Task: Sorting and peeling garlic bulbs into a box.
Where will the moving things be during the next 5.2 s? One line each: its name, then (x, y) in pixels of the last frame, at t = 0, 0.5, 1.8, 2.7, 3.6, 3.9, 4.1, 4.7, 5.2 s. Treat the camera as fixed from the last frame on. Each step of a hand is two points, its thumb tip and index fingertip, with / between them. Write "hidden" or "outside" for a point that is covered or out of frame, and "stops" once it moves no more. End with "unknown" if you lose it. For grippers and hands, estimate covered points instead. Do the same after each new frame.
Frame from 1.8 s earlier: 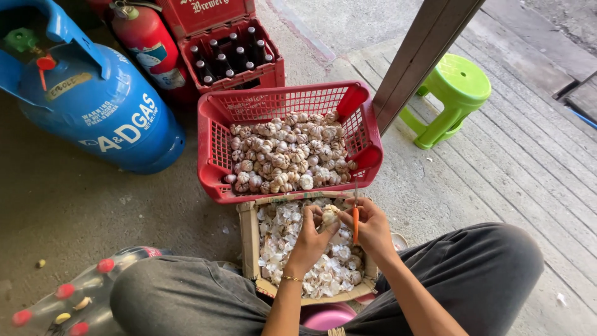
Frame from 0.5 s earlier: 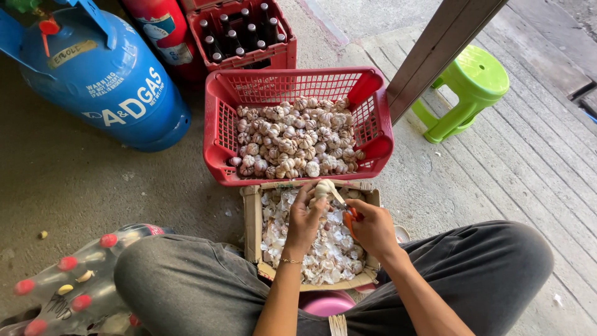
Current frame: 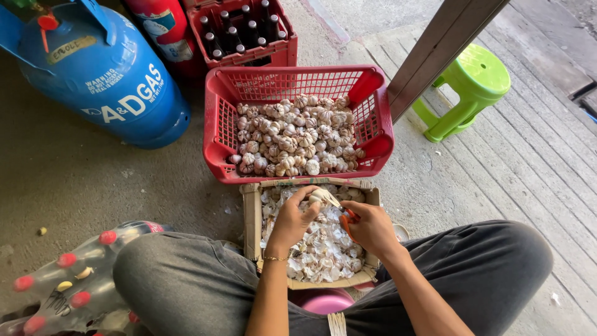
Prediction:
orange-handled scissors: (346, 216) (345, 219) (341, 218) (342, 214) (341, 210) (339, 211) (339, 215) (349, 206) (351, 204)
garlic bulb: (319, 197) (316, 200) (313, 197) (316, 188) (308, 190) (312, 191) (313, 190) (321, 197) (332, 206)
left hand: (322, 202)/(318, 189) (319, 206)/(317, 194) (319, 200)/(319, 193) (323, 198)/(316, 179) (314, 196)/(311, 182) (321, 198)/(315, 183) (319, 198)/(317, 184) (326, 206)/(320, 186) (338, 215)/(334, 199)
right hand: (341, 218)/(341, 203) (342, 222)/(342, 207) (332, 219)/(334, 212) (339, 214)/(340, 202) (341, 214)/(338, 200) (340, 214)/(338, 200) (333, 218)/(336, 208) (337, 208)/(345, 189) (343, 205)/(347, 193)

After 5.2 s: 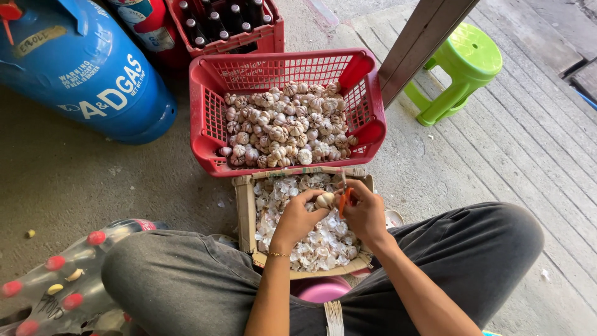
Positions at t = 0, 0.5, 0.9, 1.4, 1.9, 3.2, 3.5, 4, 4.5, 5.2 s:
orange-handled scissors: (343, 197) (346, 190) (353, 185) (351, 186) (346, 189) (339, 195) (342, 193) (351, 188) (352, 187) (344, 188)
garlic bulb: (325, 200) (323, 204) (305, 196) (312, 199) (317, 200) (330, 203) (334, 207) (326, 194) (332, 186) (309, 198)
left hand: (330, 209)/(326, 193) (335, 203)/(328, 196) (317, 189)/(305, 192) (303, 184)/(314, 188) (309, 184)/(318, 191) (317, 187)/(325, 189) (333, 194)/(342, 192) (306, 180)/(323, 176) (322, 183)/(328, 172) (299, 185)/(306, 184)
right hand: (335, 199)/(339, 186) (333, 200)/(337, 184) (339, 190)/(342, 178) (337, 192)/(340, 179) (333, 196)/(336, 183) (330, 204)/(340, 185) (333, 199)/(338, 184) (338, 190)/(346, 175) (337, 193)/(344, 173) (339, 196)/(340, 181)

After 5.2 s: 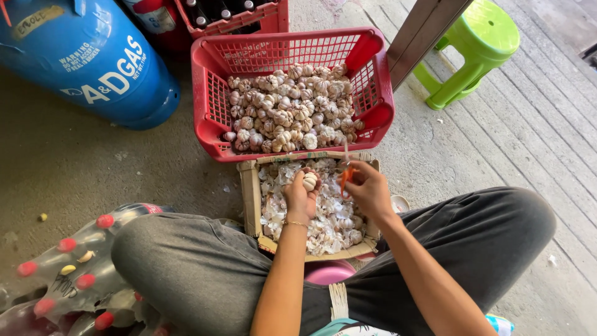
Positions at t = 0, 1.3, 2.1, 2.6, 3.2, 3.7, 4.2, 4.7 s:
orange-handled scissors: (346, 172) (334, 181) (337, 198) (364, 169) (335, 193) (330, 194) (335, 194) (343, 199)
garlic bulb: (309, 181) (324, 183) (328, 149) (332, 125) (332, 125) (332, 125) (332, 125) hidden
garlic bulb: hidden hidden hidden hidden (309, 180) (306, 181) (307, 177) (294, 179)
left hand: (301, 170)/(308, 168) (318, 174)/(326, 174) (329, 182)/(332, 182) (315, 203)/(315, 191) (319, 185)/(310, 170) (316, 186)/(307, 174) (322, 181)/(316, 172) (311, 181)/(306, 174)
right hand: (341, 180)/(343, 165) (323, 193)/(335, 172) (334, 212)/(337, 192) (358, 161)/(357, 160) (334, 200)/(336, 186) (330, 199)/(327, 186) (332, 198)/(328, 196) (337, 199)/(333, 193)

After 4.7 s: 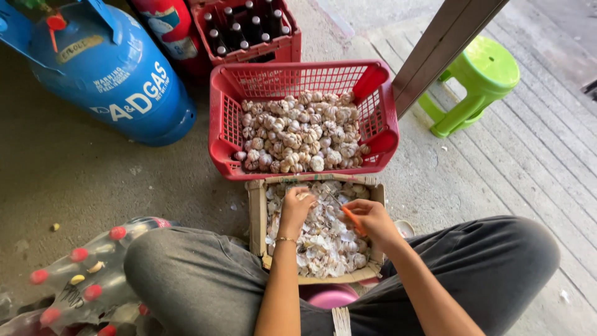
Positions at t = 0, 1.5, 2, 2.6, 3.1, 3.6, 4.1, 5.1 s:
orange-handled scissors: (350, 216) (336, 203) (342, 216) (338, 213) (339, 200) (338, 207) (342, 202) (363, 220)
garlic bulb: (303, 195) (308, 189) (308, 187) (308, 183) (318, 188) (314, 189) (317, 184) (313, 147)
left hand: (319, 197)/(314, 190) (314, 191)/(317, 178) (318, 191)/(316, 177) (297, 175)/(309, 172) (310, 179)/(319, 174) (309, 175)/(316, 179) (310, 177)/(320, 169) (322, 202)/(321, 200)
right hand: (344, 215)/(341, 209) (336, 210)/(335, 195) (337, 215)/(331, 210) (334, 212)/(331, 202) (335, 211)/(337, 194) (335, 218)/(338, 197) (338, 210)/(341, 191) (364, 226)/(363, 217)

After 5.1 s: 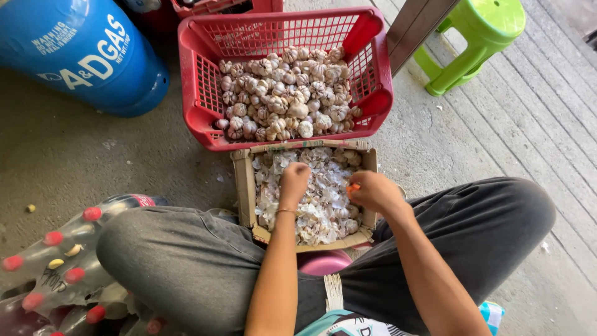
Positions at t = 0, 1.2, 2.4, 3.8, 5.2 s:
orange-handled scissors: (352, 188) (349, 188) (317, 195) (314, 204) hidden
garlic bulb: hidden (336, 201) (289, 180) (295, 181) hidden
left hand: (310, 170)/(309, 168) (356, 215)/(356, 214) (282, 167)/(294, 170) (281, 165)/(301, 175) (307, 207)/(306, 208)
right hand: (353, 194)/(352, 185) (343, 191)/(349, 185) (312, 204)/(316, 187) (313, 207)/(320, 207) (303, 136)/(313, 135)

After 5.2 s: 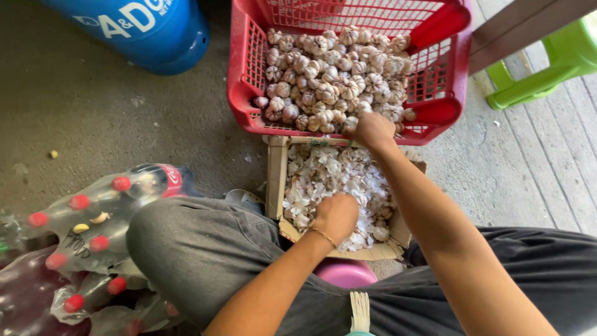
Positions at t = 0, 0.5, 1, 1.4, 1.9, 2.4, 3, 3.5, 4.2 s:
orange-handled scissors: hidden hidden hidden hidden (341, 234) (369, 205) (346, 187) (342, 193) (307, 191)
left hand: (348, 212)/(345, 212) (350, 217)/(350, 219) (349, 219)/(348, 220) (354, 220)/(350, 220) (348, 199)/(343, 199) (360, 177)/(356, 189) (339, 175)/(337, 186) (336, 161)/(343, 178) (291, 171)/(303, 181)
right hand: (352, 129)/(364, 129) (364, 163)/(365, 166) (343, 128)/(348, 128) (339, 124)/(347, 129) (374, 167)/(373, 164) (367, 217)/(368, 189) (337, 160)/(332, 163) (332, 146)/(334, 136) (276, 85)/(281, 54)

